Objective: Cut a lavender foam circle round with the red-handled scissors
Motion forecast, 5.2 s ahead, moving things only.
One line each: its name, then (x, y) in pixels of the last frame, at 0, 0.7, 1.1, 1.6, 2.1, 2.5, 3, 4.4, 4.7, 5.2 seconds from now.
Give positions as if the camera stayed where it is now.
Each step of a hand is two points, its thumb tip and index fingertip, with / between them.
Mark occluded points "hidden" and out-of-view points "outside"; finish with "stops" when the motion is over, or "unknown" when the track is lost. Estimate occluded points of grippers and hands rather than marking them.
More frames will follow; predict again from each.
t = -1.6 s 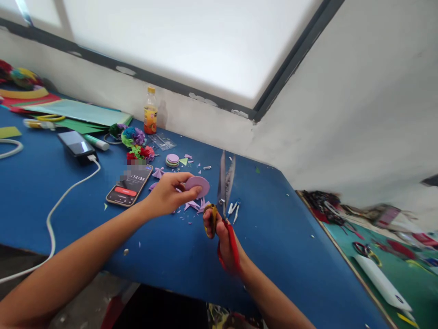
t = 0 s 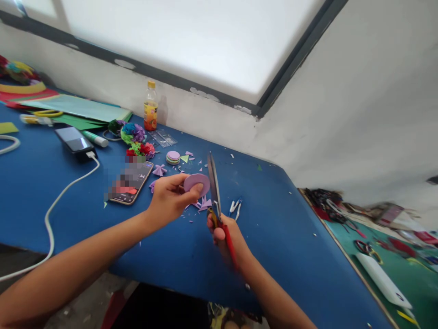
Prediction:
lavender foam circle: (196, 185) (195, 181) (191, 172) (196, 214) (189, 295) (188, 294) (190, 290) (187, 292) (185, 292) (181, 293)
red and yellow handled scissors: (218, 212) (218, 215) (226, 200) (240, 192) (243, 198) stops
bunch of lavender foam scraps: (201, 204) (201, 204) (201, 204) (201, 204) (185, 211) (196, 203) (215, 232) (266, 238) (325, 279) outside
left hand: (202, 184)/(199, 190) (199, 182)/(197, 188) (194, 172)/(193, 176) (198, 216)/(189, 216) (192, 304)/(185, 291) (186, 309)/(185, 294) (182, 310)/(185, 290) (189, 310)/(182, 297) (186, 307)/(180, 297) (178, 310)/(177, 299)
right hand: (219, 230)/(207, 226) (221, 231)/(212, 226) (215, 202)/(223, 210) (237, 195)/(239, 197) (186, 217)/(180, 203) (169, 202)/(173, 184) (209, 232)/(207, 215) (250, 241)/(247, 225) (305, 275)/(299, 260) (271, 277)/(263, 261)

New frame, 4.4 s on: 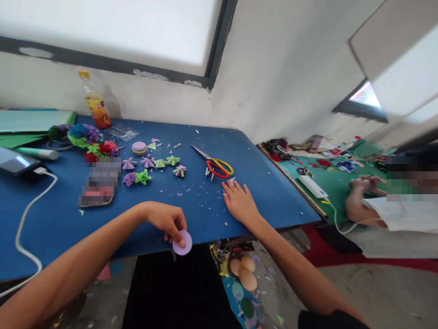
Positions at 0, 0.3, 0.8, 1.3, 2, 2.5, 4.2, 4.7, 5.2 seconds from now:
lavender foam circle: (182, 242) (181, 243) (178, 244) (169, 261) (170, 261) (170, 262) (173, 249) (189, 209) (186, 191)
bunch of lavender foam scraps: (231, 184) (274, 196) (299, 219) (299, 219) (299, 219) (299, 219) hidden hidden hidden
left hand: (186, 250)/(180, 248) (184, 250)/(179, 248) (178, 254)/(176, 250) (166, 274)/(168, 269) (166, 275)/(167, 266) (169, 274)/(168, 265) (173, 259)/(173, 254) (193, 213)/(192, 212) (191, 192)/(189, 195)
right hand: (225, 193)/(221, 183) (266, 200)/(262, 193) (240, 208)/(235, 202) (192, 206)/(197, 190) (221, 200)/(225, 187) (305, 222)/(306, 229) (280, 205)/(280, 207) (257, 210)/(250, 205) (313, 173)/(245, 150)

